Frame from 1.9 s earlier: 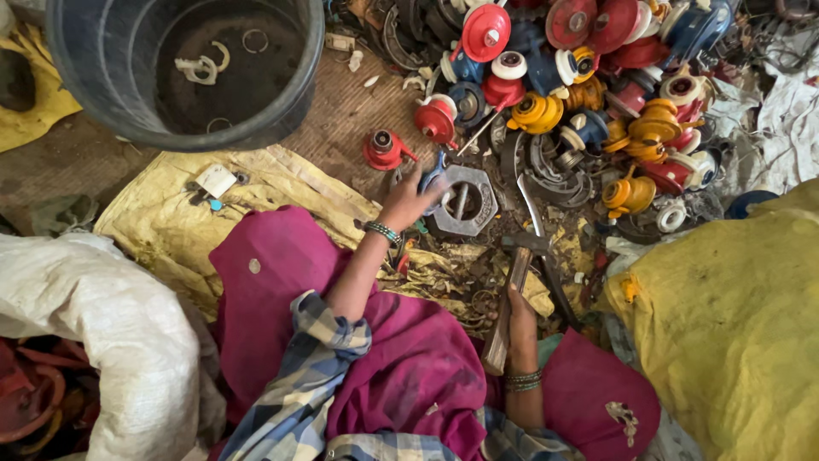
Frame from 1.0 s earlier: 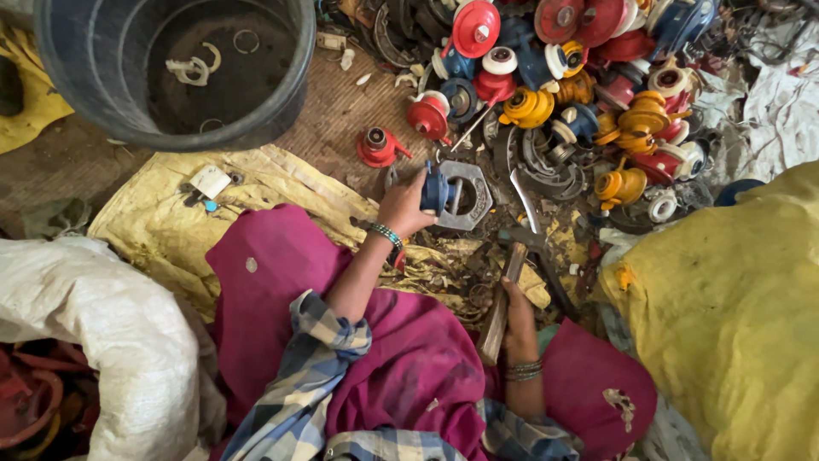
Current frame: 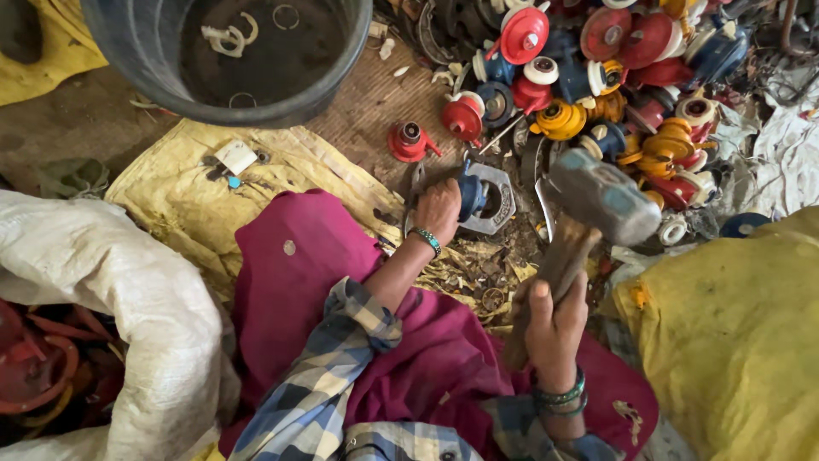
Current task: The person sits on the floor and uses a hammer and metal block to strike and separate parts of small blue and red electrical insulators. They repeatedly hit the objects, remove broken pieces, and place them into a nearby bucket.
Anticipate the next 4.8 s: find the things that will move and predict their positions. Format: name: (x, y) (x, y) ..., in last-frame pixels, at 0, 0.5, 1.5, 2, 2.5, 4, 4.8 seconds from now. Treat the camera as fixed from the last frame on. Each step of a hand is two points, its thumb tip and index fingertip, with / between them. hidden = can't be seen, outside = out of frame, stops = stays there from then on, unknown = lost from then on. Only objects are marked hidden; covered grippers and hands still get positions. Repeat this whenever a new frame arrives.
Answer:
blue round regulator part with white centre: (470, 195) (472, 195) (467, 187) (467, 189) (465, 189) (461, 182) (459, 180)
hammer with wooden handle: (575, 239) (610, 253) (494, 230) (547, 221) (693, 256) (490, 222) (504, 231)
left hand: (451, 209)/(452, 192) (450, 205)/(451, 191) (449, 194)/(449, 183) (447, 192)/(445, 185) (444, 191)/(444, 186) (448, 179)/(447, 172) (447, 175)/(448, 172)
right hand: (539, 283)/(544, 272) (567, 292)/(565, 279) (484, 262)/(494, 258) (517, 250)/(523, 242) (605, 298)/(602, 269) (488, 248)/(494, 244) (491, 259)/(506, 243)

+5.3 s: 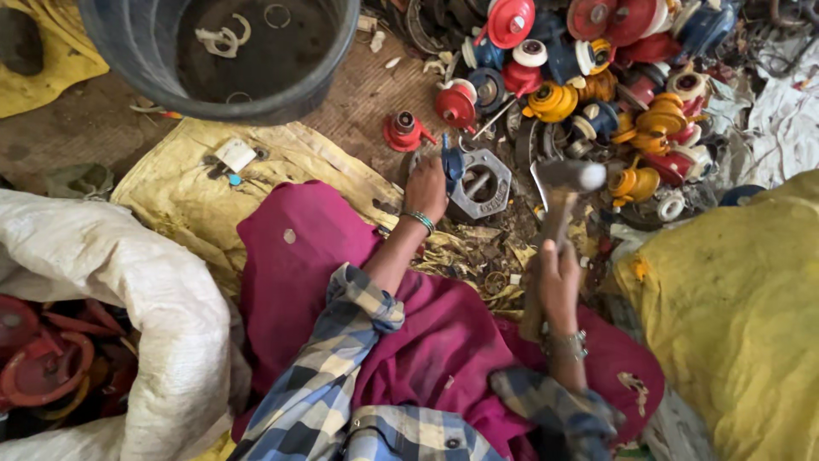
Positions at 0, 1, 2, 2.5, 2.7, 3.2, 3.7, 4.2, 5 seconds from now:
blue round regulator part with white centre: (452, 165) (482, 181) (482, 231) (480, 230) (477, 221) (467, 229) (461, 231) (473, 240) (462, 229)
hammer with wooden handle: (558, 215) (522, 239) stops
left hand: (440, 177)/(439, 163) (472, 210)/(483, 160) (488, 218)/(490, 205) (487, 206)/(491, 206) (485, 195)/(483, 200) (483, 180)/(468, 208) (474, 175)/(453, 210) (487, 187)/(462, 219) (480, 172)/(455, 208)
right hand: (550, 244)/(543, 246) (510, 212)/(528, 187) (501, 227)/(503, 218) (508, 217)/(503, 217) (492, 222)/(505, 205) (474, 231)/(485, 215) (473, 231)/(482, 221) (488, 226)/(490, 226) (469, 233)/(470, 211)

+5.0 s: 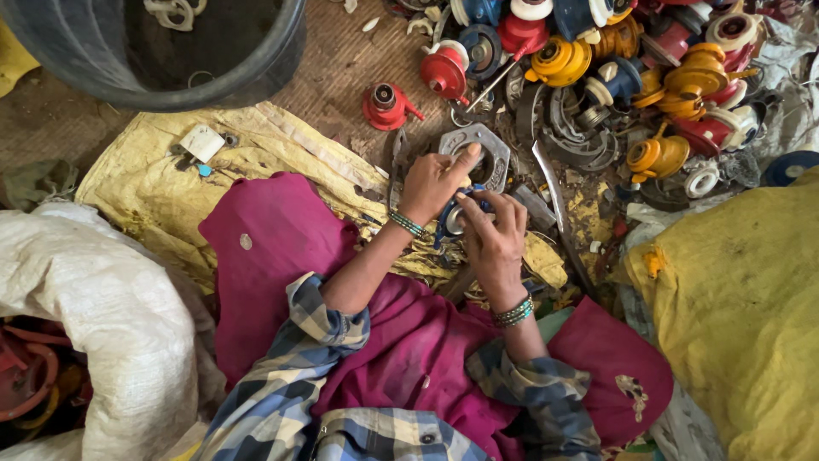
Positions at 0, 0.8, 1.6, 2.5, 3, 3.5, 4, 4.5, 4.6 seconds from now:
blue round regulator part with white centre: (457, 214) (452, 219) (456, 203) (467, 198) (468, 191) stops
left hand: (477, 150)/(452, 189) (478, 155)/(456, 193) (453, 137)/(449, 177) (465, 145)/(457, 181) (468, 151)/(454, 178) (465, 147)/(454, 178) (465, 147)/(452, 179) (468, 152)/(457, 181) (473, 155)/(457, 184)
right hand: (464, 218)/(463, 196) (461, 223)/(459, 208) (446, 226)/(459, 196) (480, 217)/(478, 215) (469, 216)/(475, 200) (482, 214)/(482, 198) (491, 214)/(483, 198) (474, 211)/(476, 201) (475, 213)/(480, 206)

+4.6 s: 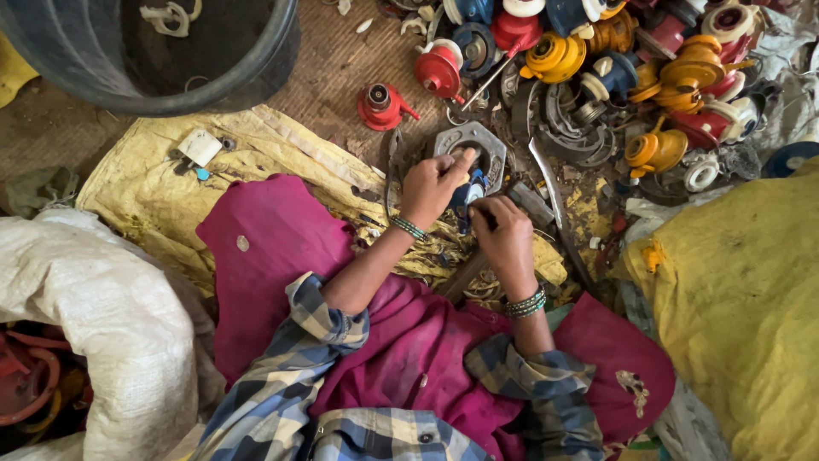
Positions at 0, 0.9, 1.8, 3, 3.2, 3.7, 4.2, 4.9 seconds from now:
blue round regulator part with white centre: (468, 191) (472, 183) (471, 185) (452, 182) (447, 183) (450, 185) (447, 185) (457, 186)
left hand: (470, 153)/(455, 183) (464, 149)/(457, 173) (469, 153)/(460, 175) (431, 138)/(452, 161) (413, 127)/(445, 162) (409, 129)/(443, 164) (407, 131)/(439, 166) (427, 134)/(447, 169)

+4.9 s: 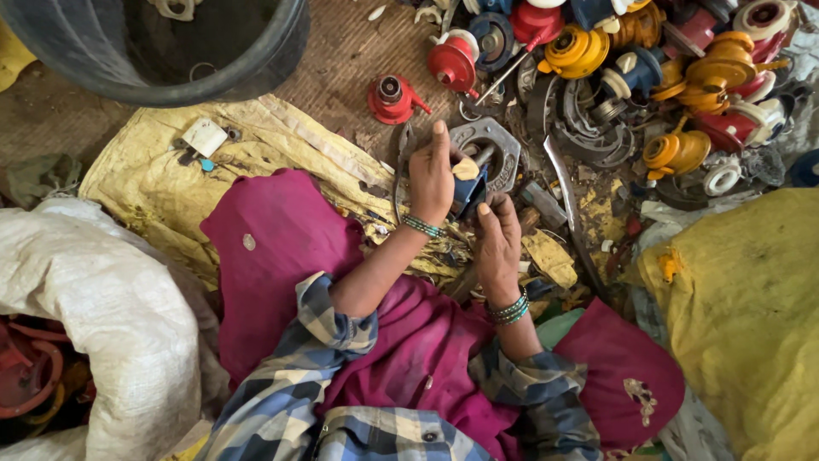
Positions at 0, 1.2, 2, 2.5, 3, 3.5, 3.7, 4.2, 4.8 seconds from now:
blue round regulator part with white centre: (467, 183) (470, 198) (477, 201) (482, 214) (519, 180) (486, 180) (479, 181) (460, 192) (484, 185)
left hand: (438, 129)/(457, 165) (458, 132)/(466, 173) (490, 143)/(475, 185) (486, 139)/(486, 180) (519, 211)/(525, 151) (473, 146)/(491, 150) (472, 137)/(487, 139) (460, 146)/(473, 160) (482, 156)/(493, 169)
right hand: (483, 205)/(483, 208) (480, 218)/(486, 209) (493, 218)/(489, 206) (504, 209)/(507, 202) (541, 198)/(540, 197) (496, 205)/(499, 215) (488, 207)/(491, 221) (453, 223)/(462, 225) (505, 200)/(529, 183)

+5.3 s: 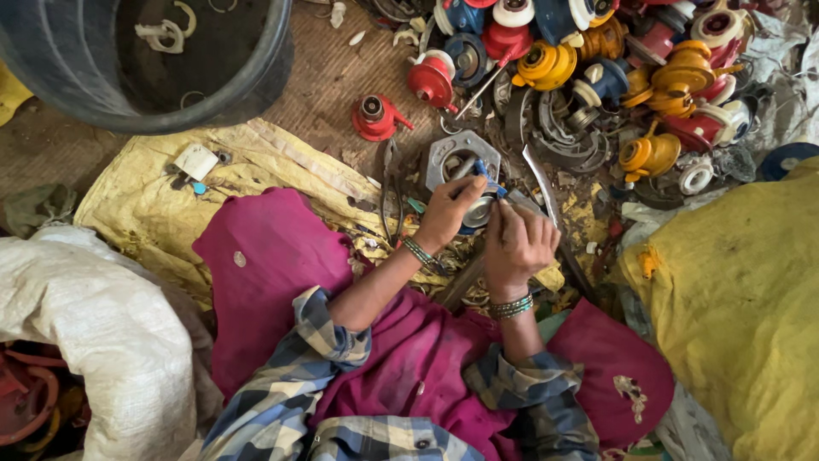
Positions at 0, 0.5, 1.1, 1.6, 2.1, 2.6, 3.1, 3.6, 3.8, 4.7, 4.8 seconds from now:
blue round regulator part with white centre: (477, 205) (476, 212) (464, 211) (480, 210) (480, 201) (493, 221) (439, 159) (453, 162) (454, 160) (463, 164) (460, 163)
hammer with wooden handle: (471, 271) (471, 271) (471, 271) (471, 271) (471, 271) (471, 271) (500, 238) (504, 233) (513, 233) (487, 201) (521, 204)
left hand: (482, 182)/(489, 190) (488, 189)/(490, 197) (473, 182)/(473, 196) (474, 171)/(494, 190) (463, 162)/(477, 187) (489, 246)/(504, 205) (442, 187)/(433, 141) (438, 189)/(440, 156) (436, 184)/(442, 143) (443, 173)/(449, 150) (441, 172)/(446, 147)
right hand: (495, 201)/(505, 205) (491, 211)/(505, 214) (474, 221)/(482, 221) (499, 211)/(507, 208) (501, 205)/(515, 195) (502, 212)/(511, 196) (497, 246)/(516, 231) (485, 241)/(491, 242) (511, 232)/(501, 232) (478, 234)/(502, 210) (500, 236)/(530, 211)

